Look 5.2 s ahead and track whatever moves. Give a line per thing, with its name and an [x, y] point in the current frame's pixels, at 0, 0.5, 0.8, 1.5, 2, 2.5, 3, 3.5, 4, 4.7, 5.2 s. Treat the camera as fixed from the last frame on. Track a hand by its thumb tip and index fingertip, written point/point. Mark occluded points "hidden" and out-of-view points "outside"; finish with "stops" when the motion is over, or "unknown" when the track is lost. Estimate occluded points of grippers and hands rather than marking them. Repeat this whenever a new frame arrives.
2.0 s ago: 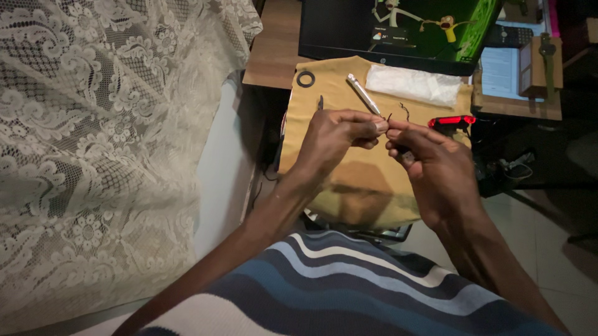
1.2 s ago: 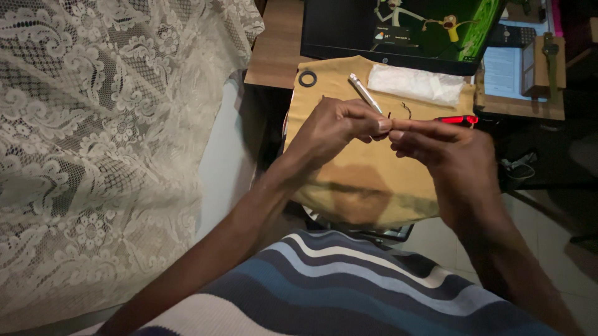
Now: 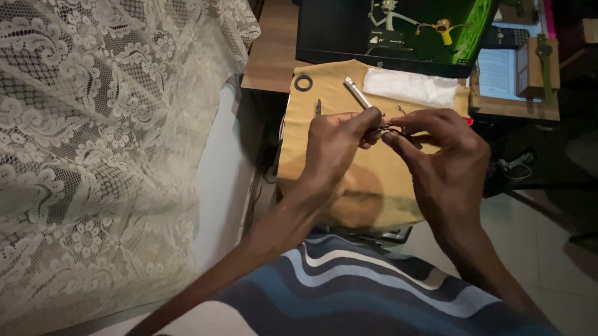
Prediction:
short black USB cable with twist tie: [392, 130] [384, 122] [396, 107] [392, 123] [394, 122] [399, 118] [404, 113] [408, 106] [403, 116] [392, 123] [397, 121]
left hand: [376, 118]/[381, 135] [366, 113]/[375, 118] [379, 106]/[385, 113] [390, 113]/[388, 115] [382, 115]/[389, 120] [381, 114]/[397, 111] [394, 110]/[397, 114] [396, 104]/[396, 107] [389, 104]/[404, 102] [376, 116]/[385, 116] [389, 113]/[388, 123]
right hand: [388, 136]/[396, 122] [394, 136]/[396, 131] [404, 122]/[393, 123] [407, 116]/[402, 114] [411, 116]/[410, 106] [418, 119]/[400, 121] [405, 120]/[401, 110] [412, 103]/[403, 102] [411, 111]/[394, 116] [395, 135]/[407, 110] [407, 116]/[403, 113]

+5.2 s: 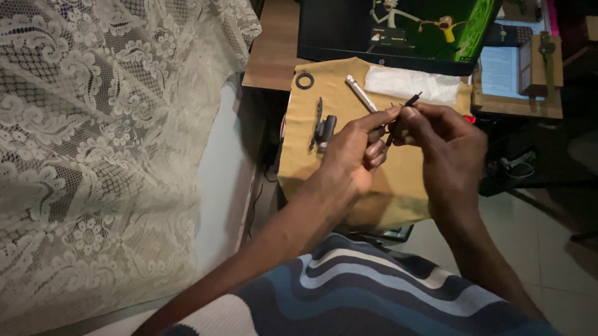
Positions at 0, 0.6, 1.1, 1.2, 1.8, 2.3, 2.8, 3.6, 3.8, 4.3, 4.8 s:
short black USB cable with twist tie: [398, 117] [395, 123] [411, 107] [411, 110] [396, 127] [393, 130] [422, 117] [402, 125] [397, 128] [392, 130] [412, 129]
left hand: [390, 108]/[389, 119] [389, 114]/[390, 115] [386, 109]/[390, 111] [384, 106]/[392, 105] [386, 112]/[382, 121] [387, 114]/[398, 122] [391, 108]/[400, 109] [387, 112]/[389, 120] [388, 109]/[391, 120] [386, 113]/[395, 117] [376, 118]/[392, 116]
right hand: [408, 112]/[404, 108] [418, 114]/[397, 115] [420, 114]/[406, 108] [414, 114]/[399, 109] [410, 115]/[414, 108] [408, 121]/[410, 115] [427, 125]/[415, 118] [417, 115]/[423, 105] [412, 116]/[417, 109] [410, 124]/[410, 115] [419, 133]/[408, 129]

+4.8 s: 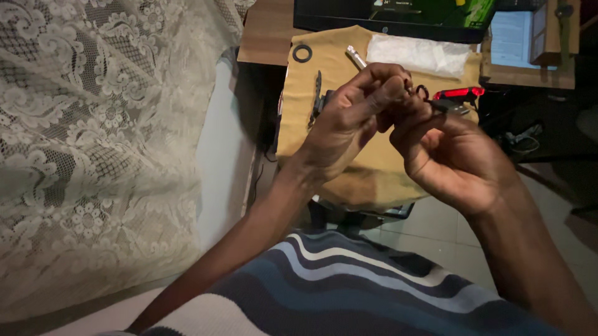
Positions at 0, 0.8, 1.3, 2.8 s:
short black USB cable with twist tie: [425, 100] [399, 117] [417, 108] [388, 119]
left hand: [385, 88]/[403, 85] [393, 101]/[399, 111] [388, 94]/[408, 98] [377, 109]/[382, 117]
right hand: [432, 105]/[420, 100] [412, 108]/[420, 97] [426, 107]/[409, 97] [413, 112]/[400, 114]

